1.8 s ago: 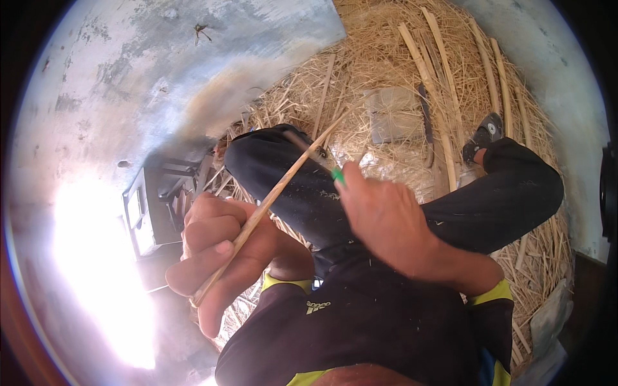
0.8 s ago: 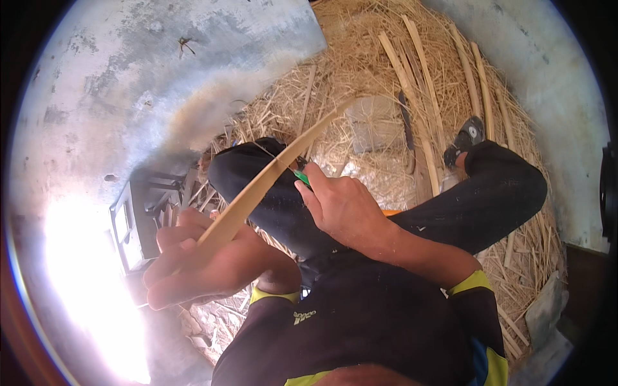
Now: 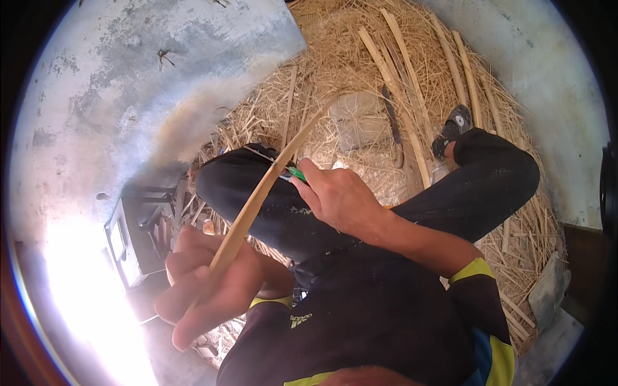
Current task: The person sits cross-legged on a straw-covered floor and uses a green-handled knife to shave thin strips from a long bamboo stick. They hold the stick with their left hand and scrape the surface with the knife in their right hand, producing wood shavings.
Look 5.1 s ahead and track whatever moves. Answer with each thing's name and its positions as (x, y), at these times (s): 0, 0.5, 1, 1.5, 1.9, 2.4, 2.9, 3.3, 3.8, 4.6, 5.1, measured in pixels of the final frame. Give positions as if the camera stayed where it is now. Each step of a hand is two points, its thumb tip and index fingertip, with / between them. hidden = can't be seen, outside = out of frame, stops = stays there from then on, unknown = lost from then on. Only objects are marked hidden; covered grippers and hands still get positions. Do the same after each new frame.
long bamboo strip: (270, 178) (260, 177) (278, 180) (255, 215) (259, 223) (247, 226) (258, 204) (270, 180) (272, 168) (268, 164) (279, 177)
green-handled knife: (292, 171) (294, 148) (345, 130) (290, 228) (280, 220) (295, 196) (309, 165) (279, 183) (282, 165) (305, 127) (332, 123)
left hand: (168, 340)/(187, 276) (151, 331)/(173, 268) (175, 339)/(192, 270) (193, 354)/(208, 280) (216, 364)/(220, 287) (198, 349)/(205, 275) (185, 343)/(199, 273) (166, 334)/(187, 276) (161, 324)/(179, 272) (149, 312)/(169, 263) (164, 308)/(178, 272)
right hand: (308, 180)/(315, 170) (310, 154)/(317, 145) (349, 142)/(355, 134) (300, 238)/(305, 222) (290, 235)/(304, 224) (302, 206)/(311, 201) (308, 175)/(320, 175) (289, 189)/(303, 185) (290, 174)/(297, 170) (305, 134)/(315, 127) (333, 123)/(341, 122)

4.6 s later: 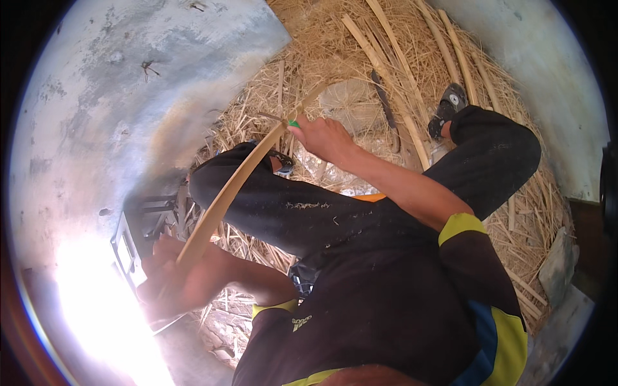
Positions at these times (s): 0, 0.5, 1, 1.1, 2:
long bamboo strip: (249, 165) (261, 177) (257, 156) (254, 151) (201, 109)
green-handled knife: (290, 123) (319, 116) (370, 108) (371, 114) (372, 164)
dark machete with curved wooden handle: (387, 110) (387, 110) (387, 110) (387, 110) (370, 97)
left hand: (150, 320)/(165, 272) (163, 316)/(174, 280) (134, 258)/(157, 263) (133, 239)/(149, 265) (67, 214)/(95, 174)
right hand: (292, 129)/(302, 121) (320, 115)/(329, 113) (366, 105)/(370, 110) (368, 134)/(375, 134) (373, 105)/(372, 114)

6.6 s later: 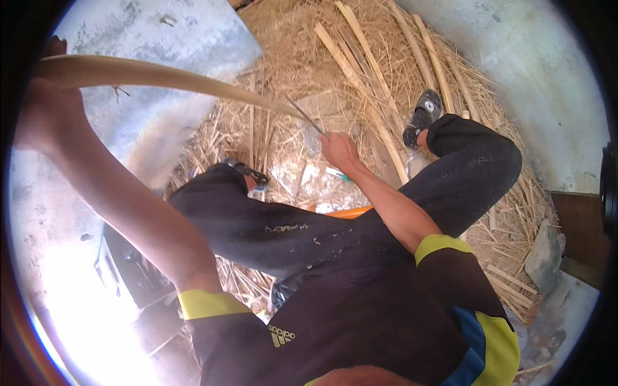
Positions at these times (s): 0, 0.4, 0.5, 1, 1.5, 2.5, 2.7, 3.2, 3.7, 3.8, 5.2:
long bamboo strip: hidden hidden hidden (163, 114) (178, 133) (224, 243) (225, 244) (240, 219) (240, 237) (236, 244) (214, 265)
green-handled knife: (338, 174) (338, 174) (338, 174) (338, 174) (342, 180) (234, 292) (244, 252) (240, 249) (238, 304) (235, 302) (243, 250)
dark machete with curved wooden handle: (314, 125) (327, 133) (325, 133) (359, 130) stops
right hand: (320, 136)/(324, 145) (333, 148)/(337, 150) (333, 145)/(334, 150) (351, 173)/(354, 167) (345, 182)/(345, 178) (285, 262)/(278, 240) (286, 252)/(282, 234) (289, 239)/(287, 227) (282, 287)/(276, 264) (282, 289)/(275, 267) (274, 234)/(286, 225)

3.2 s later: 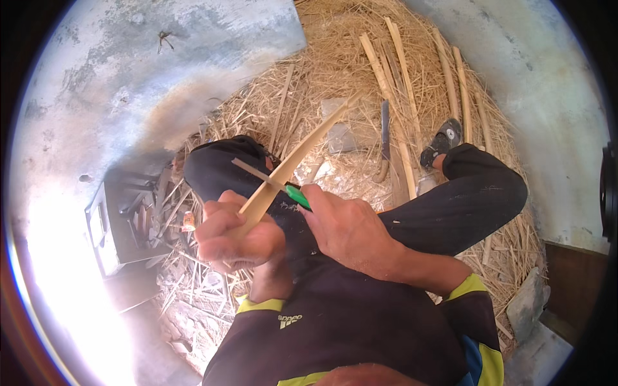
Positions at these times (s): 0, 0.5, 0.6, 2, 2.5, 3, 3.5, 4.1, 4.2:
long bamboo strip: (288, 167) (280, 187) (276, 191) (261, 194) (269, 190) (269, 184) (251, 180) (256, 182) (263, 175)
green-handled knife: (288, 190) (298, 224) (293, 224) (291, 192) (311, 173) (296, 173) (283, 171) (303, 151) (304, 153)
left hand: (206, 245)/(237, 212) (149, 367)/(182, 322) (153, 369)/(184, 322) (128, 311)/(171, 266) (127, 308)/(173, 265) (125, 301)/(172, 263) (115, 290)/(148, 250) (112, 295)/(162, 257) (108, 288)/(159, 253)
right hand: (312, 212)/(315, 198) (304, 250)/(305, 225) (302, 252)/(303, 227) (301, 202)/(315, 196) (311, 181)/(324, 175) (305, 177)/(317, 166) (293, 187)/(300, 172) (314, 157)/(324, 152) (317, 156)/(327, 153)

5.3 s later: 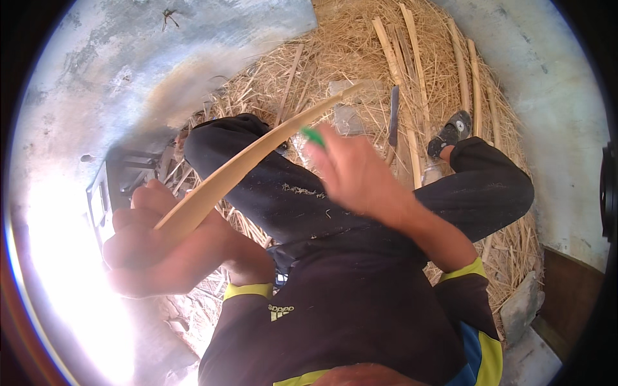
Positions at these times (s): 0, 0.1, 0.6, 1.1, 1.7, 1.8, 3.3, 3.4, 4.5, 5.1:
long bamboo strip: (256, 152) (263, 151) (266, 153) (262, 147) (275, 152) (269, 156) (251, 131) (259, 127) (278, 134) (285, 138)
green-handled knife: (307, 132) (285, 154) (311, 130) (290, 130) (325, 130) (310, 135) (345, 109) (329, 110) (321, 137) (343, 128)
left hand: (101, 282)/(158, 244) (102, 282)/(161, 245) (105, 277)/(162, 244) (106, 267)/(156, 222) (112, 280)/(168, 242) (114, 281)/(169, 243) (83, 226)/(133, 208) (83, 233)/(133, 211) (108, 290)/(156, 253) (118, 287)/(164, 253)
right hand: (316, 148)/(324, 139) (301, 168)/(313, 158) (319, 147)/(329, 137) (303, 149)/(314, 136) (330, 138)/(338, 132) (325, 142)/(334, 134) (352, 126)/(360, 123) (331, 122)/(342, 119) (321, 153)/(329, 142) (333, 148)/(342, 142)

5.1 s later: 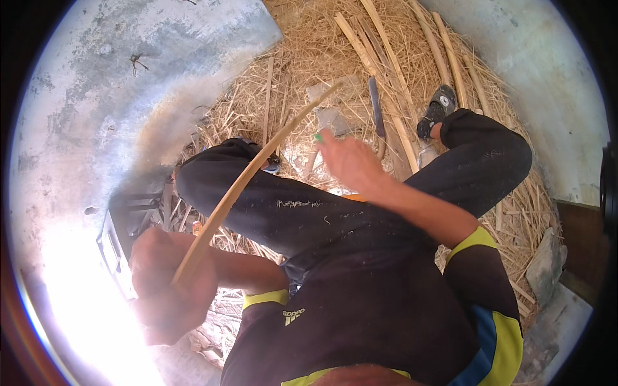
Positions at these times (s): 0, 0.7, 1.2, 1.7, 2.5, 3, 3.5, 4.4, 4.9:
long bamboo strip: (254, 167) (247, 171) (242, 172) (259, 181) (238, 188) (240, 188) (240, 187) (250, 168) (241, 153)
green-handled knife: (318, 137) (320, 110) (323, 108) (312, 123) (274, 177) (270, 178) (300, 161) (336, 120) (381, 111)
left hand: (136, 331)/(170, 295) (132, 321)/(167, 288) (112, 279)/(151, 260) (161, 278)/(161, 283) (142, 335)/(182, 289) (166, 342)/(182, 304) (163, 351)/(188, 307) (136, 326)/(169, 305) (109, 288)/(147, 273)
right hand: (312, 159)/(320, 151) (332, 119)/(334, 116) (327, 112)/(330, 110) (360, 125)/(365, 123) (290, 184)/(304, 176) (286, 199)/(299, 188) (300, 187)/(313, 178) (327, 135)/(334, 132) (377, 123)/(381, 121)

